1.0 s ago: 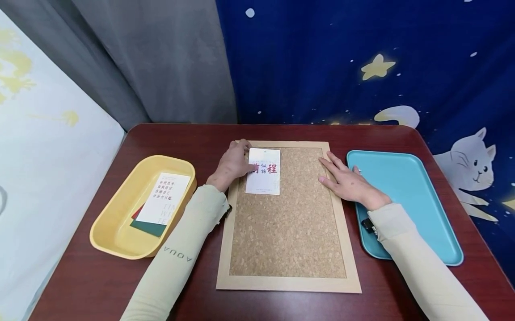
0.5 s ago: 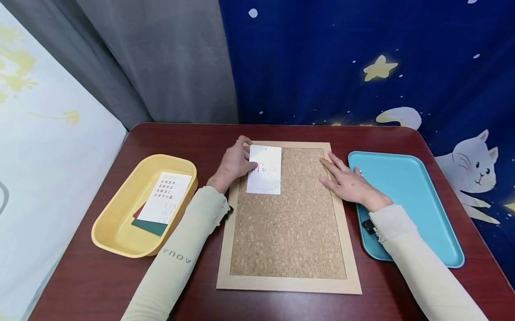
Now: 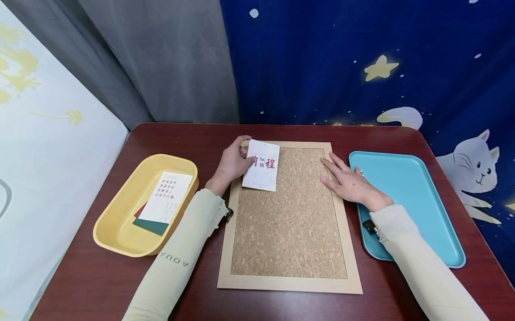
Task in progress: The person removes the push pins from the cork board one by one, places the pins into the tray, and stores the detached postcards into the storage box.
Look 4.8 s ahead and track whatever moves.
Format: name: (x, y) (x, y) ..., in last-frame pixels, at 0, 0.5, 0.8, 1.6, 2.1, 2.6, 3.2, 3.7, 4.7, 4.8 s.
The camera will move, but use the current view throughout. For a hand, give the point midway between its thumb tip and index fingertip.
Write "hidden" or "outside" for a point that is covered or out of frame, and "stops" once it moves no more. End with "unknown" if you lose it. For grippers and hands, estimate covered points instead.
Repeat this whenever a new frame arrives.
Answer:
white postcard with large red Chinese characters: (262, 165) (258, 165) (256, 166) (246, 165) (237, 163) (224, 164) (209, 164) (191, 167) (160, 182) (160, 183)
left hand: (248, 148) (245, 147) (242, 148) (231, 144) (220, 142) (206, 144) (189, 147) (172, 148) (142, 159) (142, 161)

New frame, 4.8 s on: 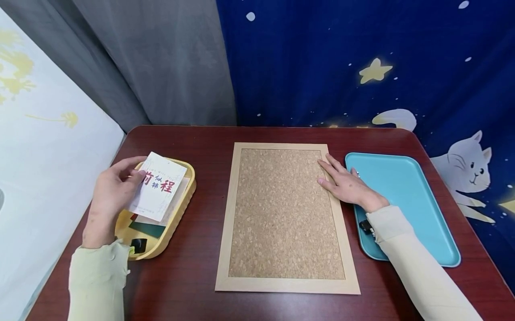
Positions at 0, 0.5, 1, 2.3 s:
white postcard with large red Chinese characters: (157, 185) (157, 195) (158, 199) (161, 202)
left hand: (138, 163) (141, 174) (143, 180) unknown

